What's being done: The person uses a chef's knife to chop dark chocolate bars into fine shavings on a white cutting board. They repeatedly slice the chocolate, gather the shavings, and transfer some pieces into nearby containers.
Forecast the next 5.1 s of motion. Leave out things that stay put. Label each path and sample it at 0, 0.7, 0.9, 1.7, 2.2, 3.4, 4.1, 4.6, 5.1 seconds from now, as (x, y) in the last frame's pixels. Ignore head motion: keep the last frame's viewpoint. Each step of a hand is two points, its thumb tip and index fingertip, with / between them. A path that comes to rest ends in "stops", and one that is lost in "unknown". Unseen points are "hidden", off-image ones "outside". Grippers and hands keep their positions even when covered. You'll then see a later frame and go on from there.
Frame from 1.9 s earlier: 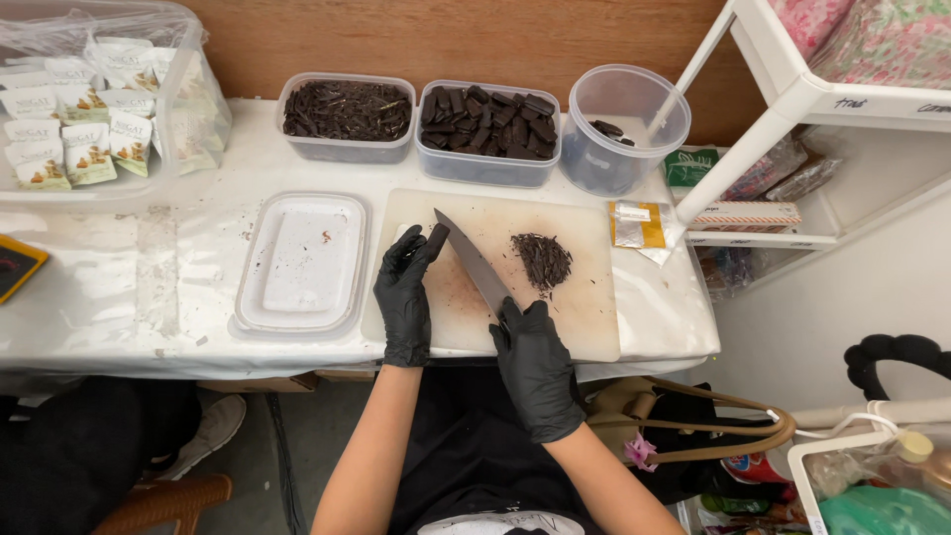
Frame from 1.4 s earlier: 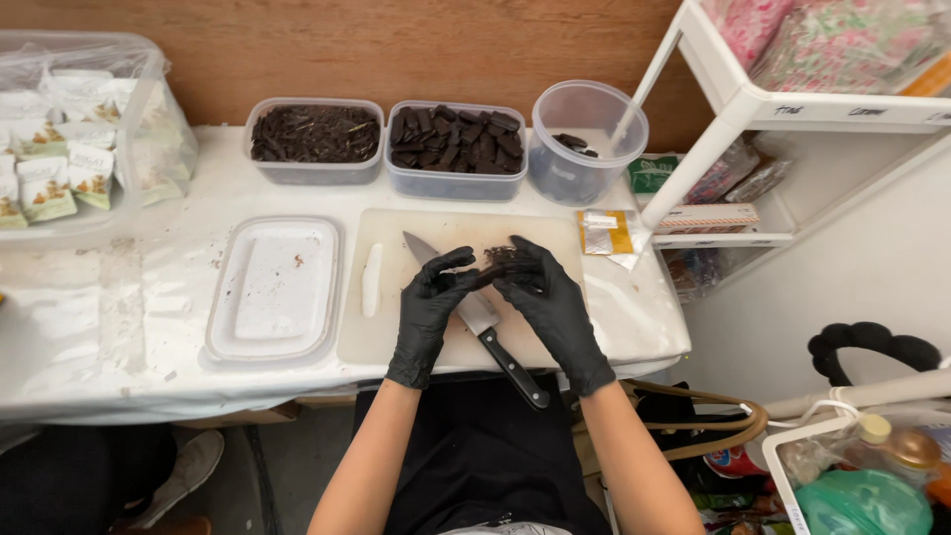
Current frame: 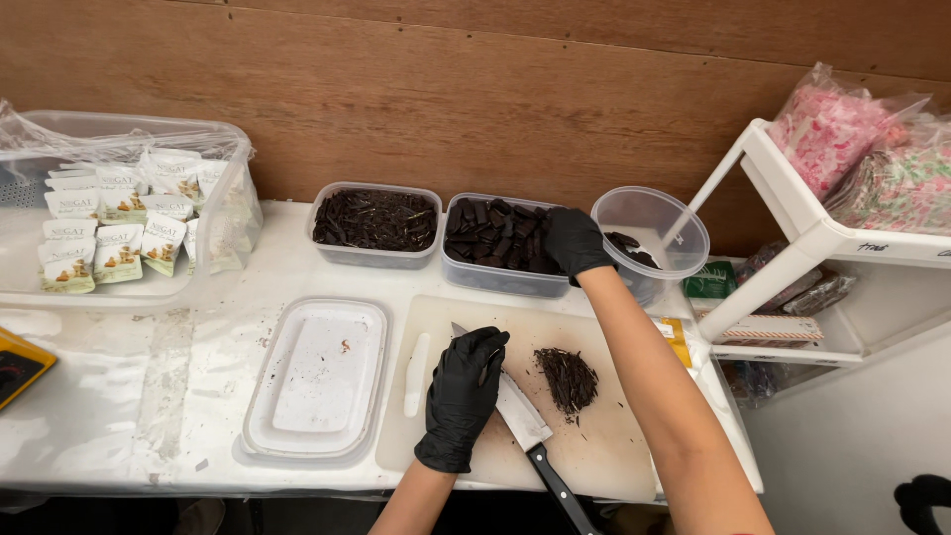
dark chocolate piece: hidden hidden hidden (504, 321) (512, 345) (477, 410) (511, 415) stops
left hand: (502, 349)/(493, 325) (494, 351)/(501, 332) (507, 357)/(499, 331) (482, 345)/(482, 322) (524, 354)/(522, 330) (495, 424)/(471, 396) (533, 421)/(501, 387) (539, 414)/(494, 385) (547, 413)/(492, 382)
right hand: (545, 229)/(550, 212) (521, 220)/(519, 229) (497, 220)/(511, 215) (519, 324)/(520, 298) (547, 344)/(537, 317) (545, 471)/(547, 422) (564, 470)/(564, 434) (572, 484)/(569, 443) (574, 487)/(573, 444)

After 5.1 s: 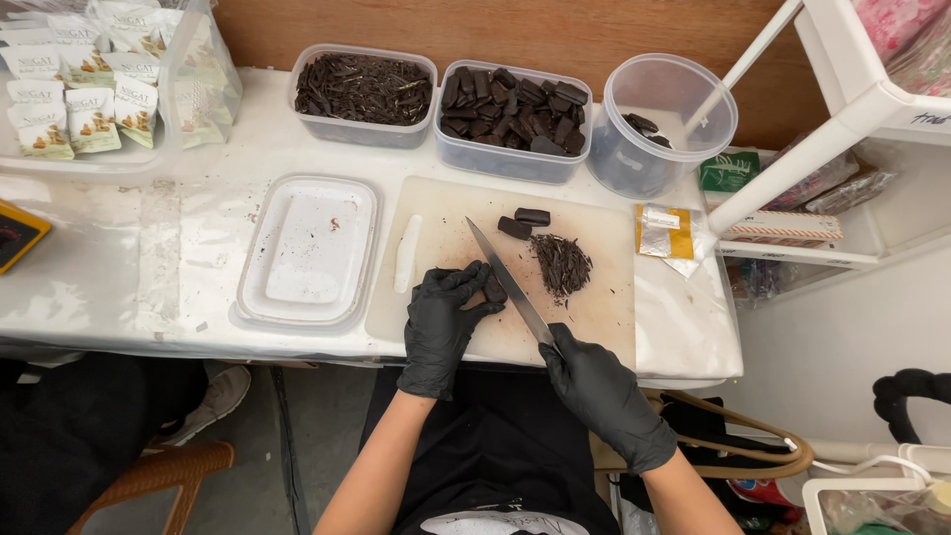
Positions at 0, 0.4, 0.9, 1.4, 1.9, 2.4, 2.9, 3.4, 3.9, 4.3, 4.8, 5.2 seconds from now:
chef's knife with black handle: (523, 305) (524, 312) (512, 283) (515, 282) (521, 292) (505, 271) (509, 286) (534, 304) (537, 305) (519, 309) (547, 313) (553, 307)
dark chocolate piece: (492, 287) (492, 288) (494, 285) (492, 286) (493, 287) (493, 287) (493, 288) (464, 266) (454, 261) (470, 288) (489, 297) (496, 307)
left hand: (527, 289)/(477, 262) (498, 307)/(488, 269) (512, 291)/(481, 266) (516, 296)/(479, 266) (520, 300)/(478, 264) (524, 296)/(480, 263) (511, 294)/(484, 263) (475, 282)/(449, 247) (467, 273)/(436, 246) (483, 296)/(460, 262) (507, 307)/(480, 266) (517, 324)/(490, 274)
right hand: (549, 359)/(554, 323) (542, 362)/(550, 351) (528, 329)/(539, 302) (530, 311)/(540, 292) (535, 326)/(544, 297) (515, 309)/(522, 285) (521, 332)/(536, 312) (550, 339)/(559, 326) (550, 345)/(560, 326) (538, 348)/(548, 329) (560, 350)/(573, 332) (568, 349)/(579, 331)

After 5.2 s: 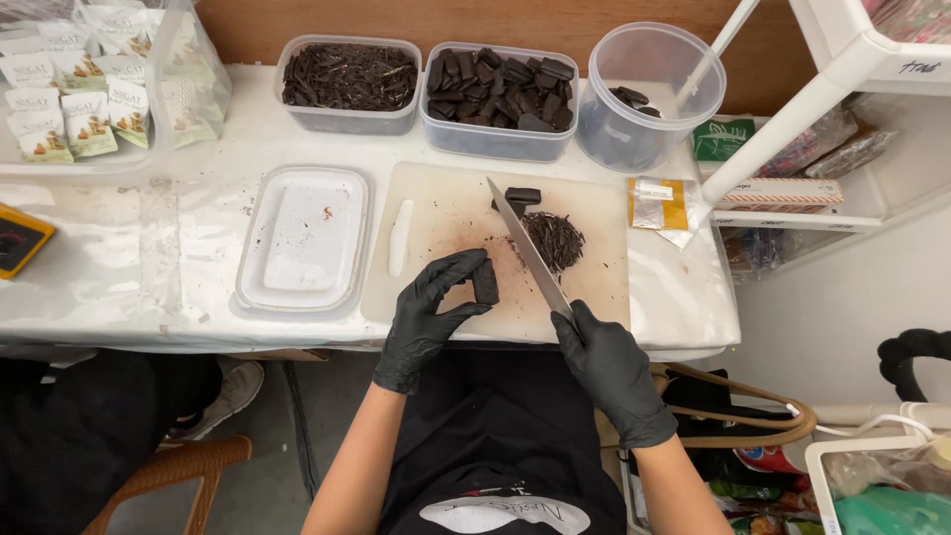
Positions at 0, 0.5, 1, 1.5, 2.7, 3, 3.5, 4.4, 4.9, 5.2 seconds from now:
chef's knife with black handle: (547, 284) (549, 285) (542, 284) (533, 296) (496, 265) (497, 271) (510, 279) (491, 267) (522, 279) (510, 284)
left hand: (506, 298)/(478, 250) (493, 296)/(461, 249) (489, 293)/(476, 256) (507, 305)/(475, 280) (493, 264)/(459, 246) (492, 269)/(460, 253) (497, 296)/(472, 265) (490, 300)/(476, 266) (505, 307)/(468, 257) (509, 305)/(475, 270)
right hand: (560, 322)/(572, 305) (562, 327)/(577, 310) (559, 322)/(573, 306) (545, 334)/(559, 319) (510, 302)/(519, 281) (515, 312)/(521, 301) (534, 317)/(536, 304) (510, 307)/(516, 288) (540, 317)/(547, 298) (524, 322)/(535, 306)

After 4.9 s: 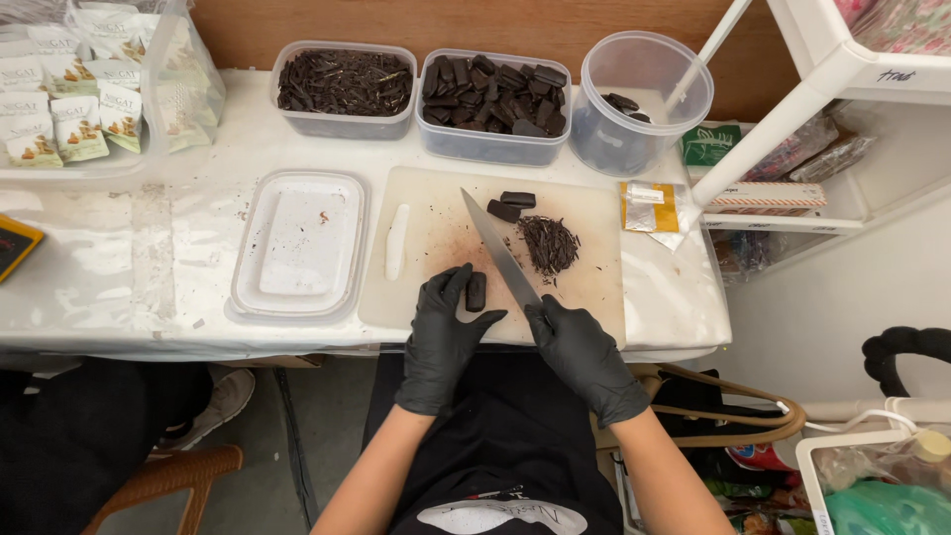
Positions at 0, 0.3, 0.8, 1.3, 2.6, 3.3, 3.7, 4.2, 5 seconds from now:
chef's knife with black handle: (517, 282) (505, 287) (503, 285) (498, 279) (513, 288) (490, 256) (507, 279) (497, 286) (487, 280)
left hand: (500, 309)/(464, 261) (504, 308)/(470, 273) (502, 300)/(475, 283) (506, 297)/(482, 283) (491, 287)/(475, 274) (488, 291)/(476, 276) (475, 284)/(461, 266) (485, 290)/(463, 275) (488, 287)/(467, 277)
right hand: (535, 319)/(542, 300) (520, 324)/(530, 308) (512, 327)/(524, 306) (507, 316)/(517, 299) (539, 321)/(539, 302) (512, 290)/(510, 277) (525, 308)/(535, 298) (513, 322)/(524, 308) (493, 314)/(509, 296)

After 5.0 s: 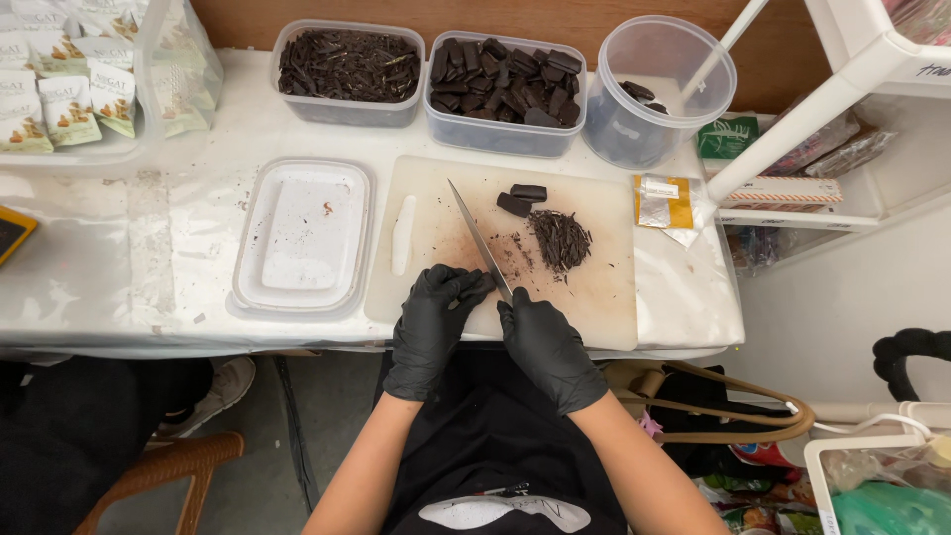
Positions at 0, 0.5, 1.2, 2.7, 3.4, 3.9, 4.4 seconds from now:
right hand: (502, 311)/(518, 292) (512, 291)/(520, 276) (507, 305)/(519, 288) (518, 317)/(525, 306) (516, 333)/(529, 317) (517, 327)/(531, 313) (508, 313)/(520, 293)

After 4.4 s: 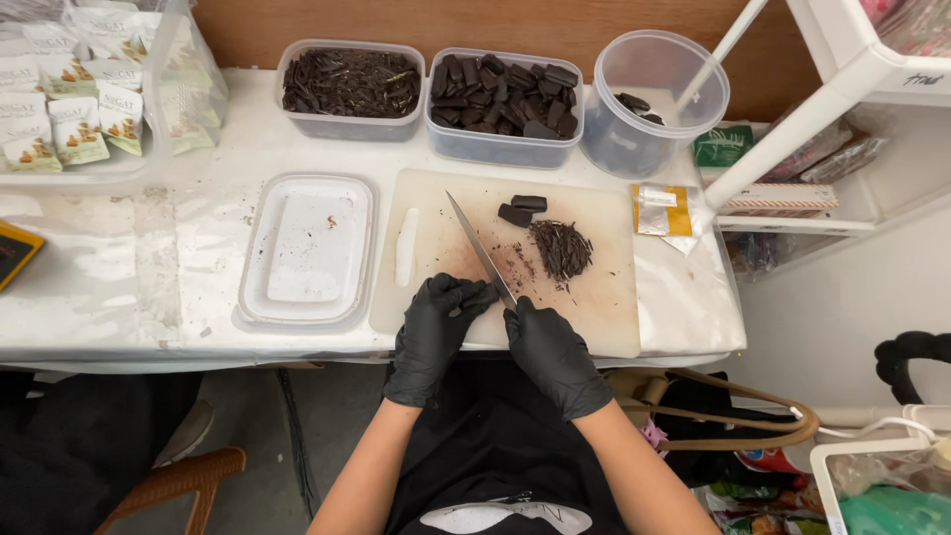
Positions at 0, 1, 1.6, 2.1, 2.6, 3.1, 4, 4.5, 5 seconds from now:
chef's knife with black handle: (496, 279) (497, 279) (486, 263) (498, 288) (558, 279) (546, 274) (502, 286) stops
dark chocolate piece: (480, 296) (480, 296) (476, 296) (457, 282) (449, 280) (454, 283) (521, 290) (577, 259) (576, 264)
left hand: (493, 302)/(482, 281) (491, 301)/(482, 280) (488, 304)/(481, 283) (469, 283)/(456, 265) (467, 277)/(445, 262) (473, 282)/(453, 268) (529, 286)/(525, 293) (492, 246)/(477, 226) (498, 246)/(483, 231)
right hand: (511, 320)/(522, 300) (507, 318)/(522, 301) (498, 301)/(511, 293) (517, 315)/(516, 306) (572, 304)/(572, 293) (554, 304)/(564, 288) (525, 281)/(531, 252) (579, 273)/(596, 242) (577, 273)/(588, 249)

